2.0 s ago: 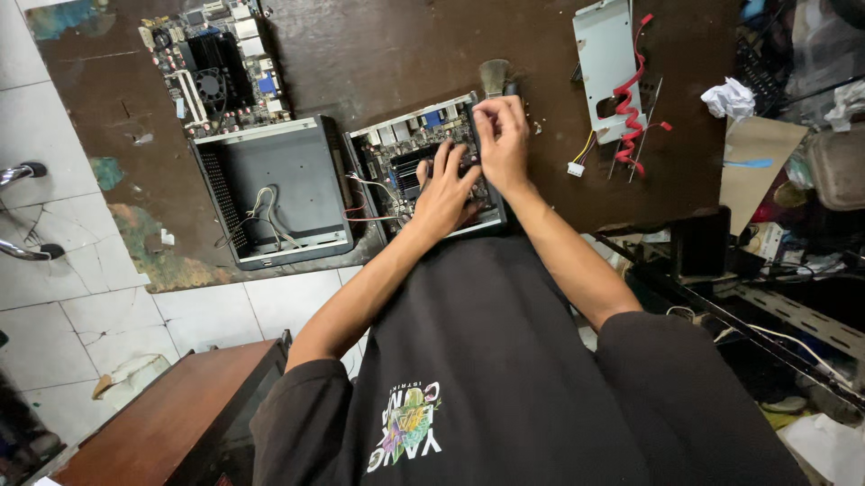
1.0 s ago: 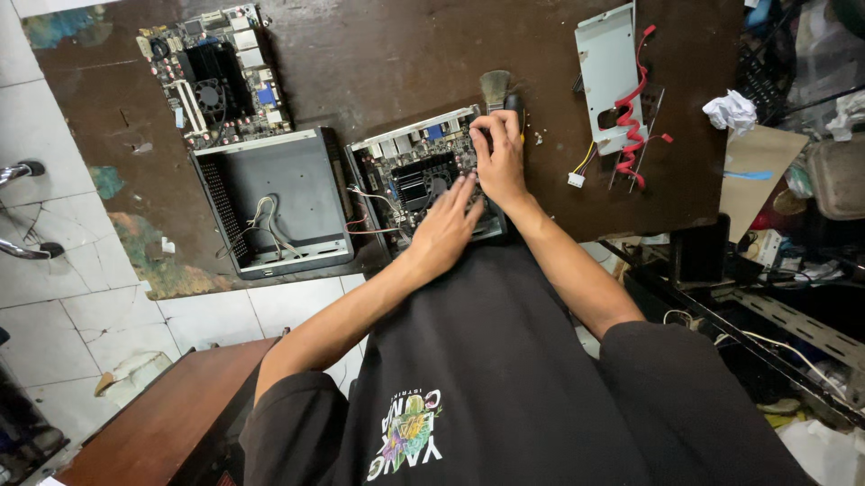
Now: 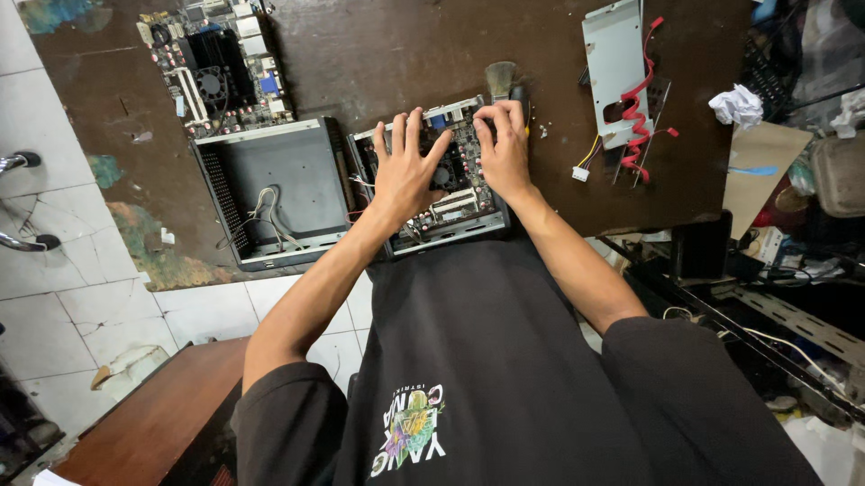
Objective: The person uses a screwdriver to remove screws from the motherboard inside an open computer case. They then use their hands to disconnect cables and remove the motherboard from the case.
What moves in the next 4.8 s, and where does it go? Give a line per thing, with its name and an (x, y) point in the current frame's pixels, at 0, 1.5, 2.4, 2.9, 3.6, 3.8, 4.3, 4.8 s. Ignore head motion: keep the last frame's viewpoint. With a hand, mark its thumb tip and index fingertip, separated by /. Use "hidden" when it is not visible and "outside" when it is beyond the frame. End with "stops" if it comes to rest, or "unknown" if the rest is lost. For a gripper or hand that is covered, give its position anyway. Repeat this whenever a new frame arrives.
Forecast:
open computer case with motherboard: (431, 177) (431, 177) (431, 177) (429, 174) (422, 171) (423, 171) (415, 166) (416, 168)
left hand: (437, 198)/(446, 134) (436, 197)/(445, 139) (446, 219)/(460, 167) (455, 210)/(453, 156) (453, 199)/(446, 150) (452, 201)/(446, 150) (450, 199)/(440, 146) (451, 196)/(438, 146)
right hand: (479, 120)/(477, 117) (483, 199)/(490, 199) (469, 203)/(481, 197) (469, 202)/(482, 195) (470, 198)/(479, 191) (469, 199)/(479, 191) (459, 183)/(464, 182) (449, 106)/(452, 110)

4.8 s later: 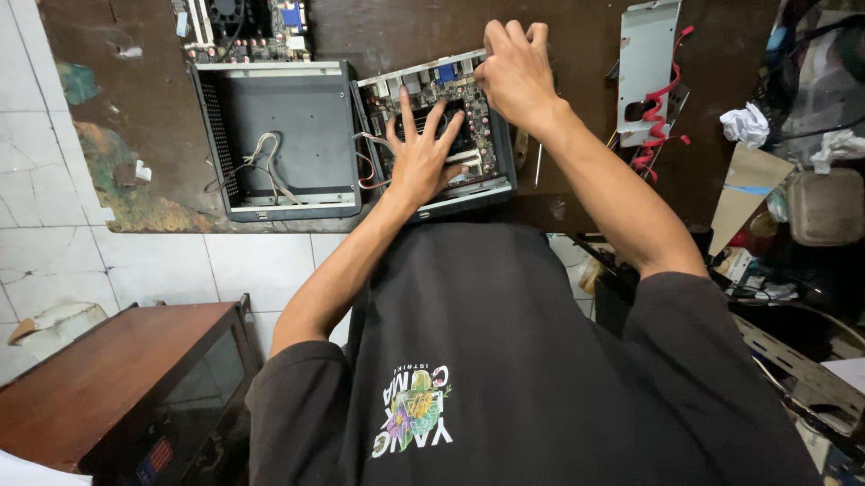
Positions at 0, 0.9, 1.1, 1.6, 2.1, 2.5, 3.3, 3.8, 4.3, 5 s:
right hand: (481, 76)/(482, 81) (494, 81)/(487, 87) (488, 86)/(489, 82) (495, 91)/(490, 82) (490, 86)/(482, 85) (485, 89)/(484, 81) (478, 79)/(478, 82) (483, 85)/(491, 89) stops

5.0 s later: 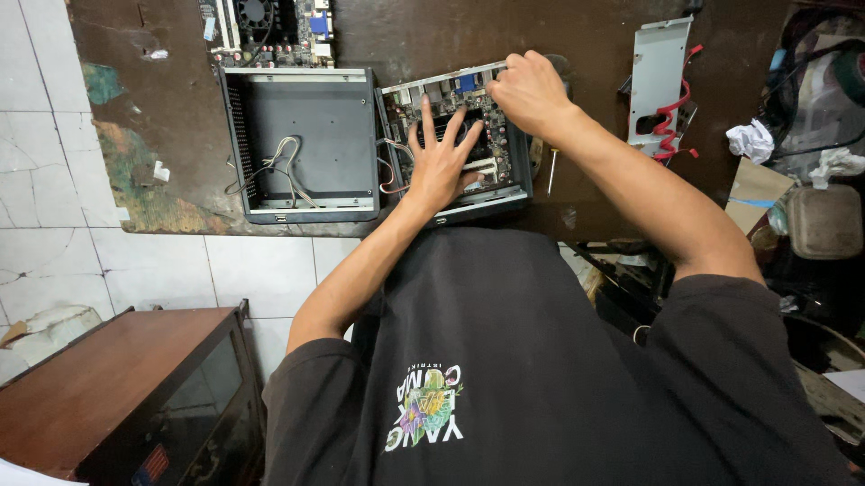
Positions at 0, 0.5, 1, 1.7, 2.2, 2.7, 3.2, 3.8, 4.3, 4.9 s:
yellow and black screwdriver: (556, 153) (556, 153) (556, 153) (556, 153) (556, 153) (556, 153) (556, 153) (556, 153) (586, 69) (553, 71)
right hand: (505, 95)/(504, 96) (504, 92)/(497, 94) (497, 94)/(495, 97) (509, 95)/(495, 92) (504, 98)/(496, 90) (506, 96)/(499, 91) (503, 94)/(497, 89) (556, 98)/(573, 83) (566, 71)/(595, 18) (523, 78)/(551, 42)

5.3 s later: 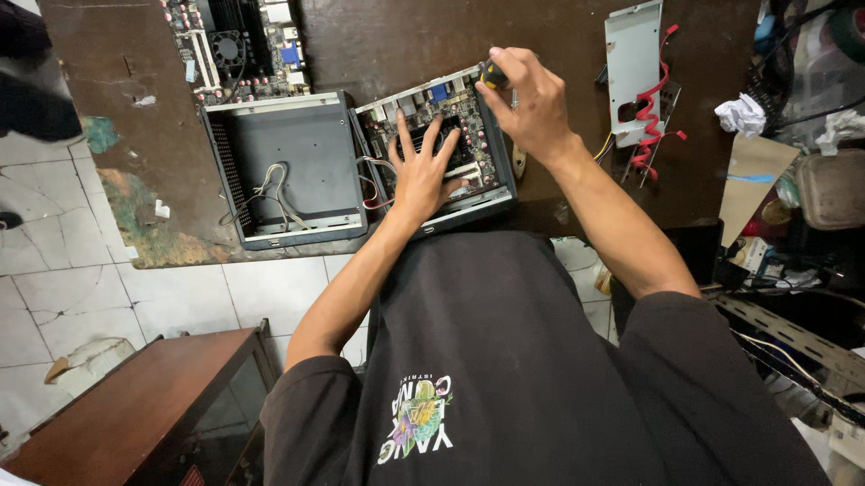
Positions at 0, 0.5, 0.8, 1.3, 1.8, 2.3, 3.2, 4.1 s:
yellow and black screwdriver: (491, 80) (490, 80) (491, 82) (493, 83) (486, 89) (467, 98) (461, 103) (464, 108)
right hand: (479, 83)/(493, 54) (478, 84)/(492, 53) (479, 84)/(495, 53) (481, 82)/(500, 52) (477, 86)/(490, 56) (475, 87)/(484, 59) (477, 84)/(486, 56) (488, 78)/(511, 42)

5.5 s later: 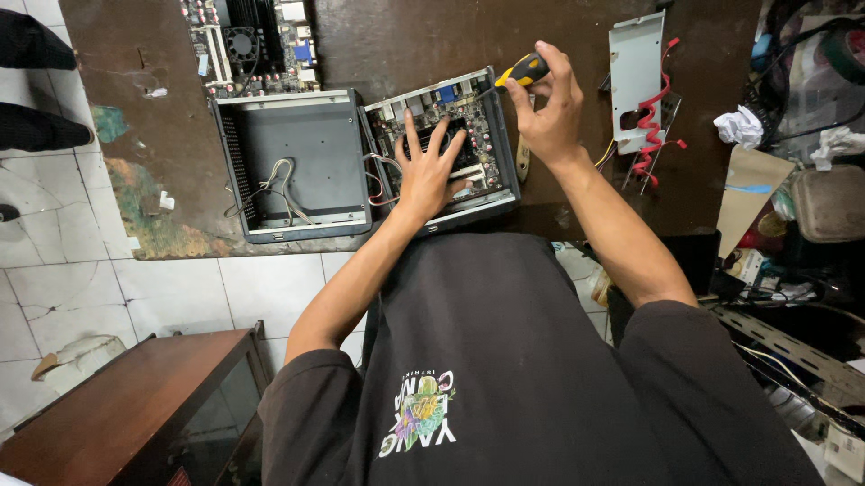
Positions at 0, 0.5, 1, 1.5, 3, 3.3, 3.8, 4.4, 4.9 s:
yellow and black screwdriver: (516, 74) (515, 75) (514, 78) (509, 81) (510, 80) (506, 84) (501, 70) (495, 84) (496, 87)
left hand: (470, 185)/(463, 133) (469, 186)/(463, 134) (469, 185)/(463, 133) (468, 187)/(463, 133) (469, 186)/(463, 134) (468, 187)/(463, 134) (467, 186)/(465, 133) (496, 100)/(492, 78) (502, 99)/(498, 70)
right hand: (510, 81)/(538, 48) (509, 81)/(534, 48) (507, 82)/(532, 50) (501, 88)/(523, 55) (505, 85)/(527, 54) (500, 90)/(519, 61) (483, 77)/(515, 58) (485, 79)/(523, 78) (517, 85)/(520, 79)

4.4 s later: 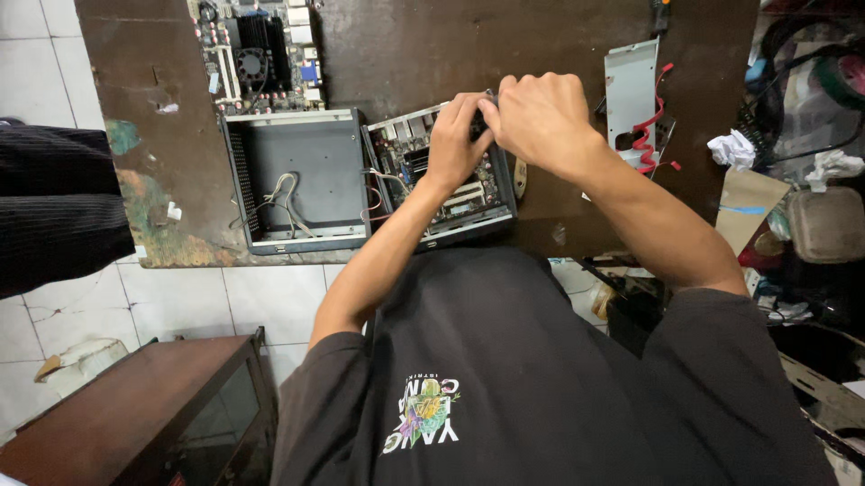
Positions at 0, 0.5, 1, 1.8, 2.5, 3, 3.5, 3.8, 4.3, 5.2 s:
left hand: (493, 122)/(489, 102) (498, 122)/(495, 94) (511, 112)/(511, 118) (494, 111)/(496, 112) (510, 118)/(501, 106) (501, 125)/(505, 93) (500, 118)/(500, 85) (503, 123)/(497, 91) (508, 118)/(493, 100) (499, 117)/(498, 109)
right hand: (482, 103)/(519, 103) (513, 109)/(516, 104) (517, 111)/(499, 104) (519, 112)/(487, 103) (528, 104)/(513, 98) (521, 118)/(496, 91) (484, 108)/(510, 90) (524, 104)/(518, 99) (517, 106)/(505, 102) (505, 103)/(520, 118)

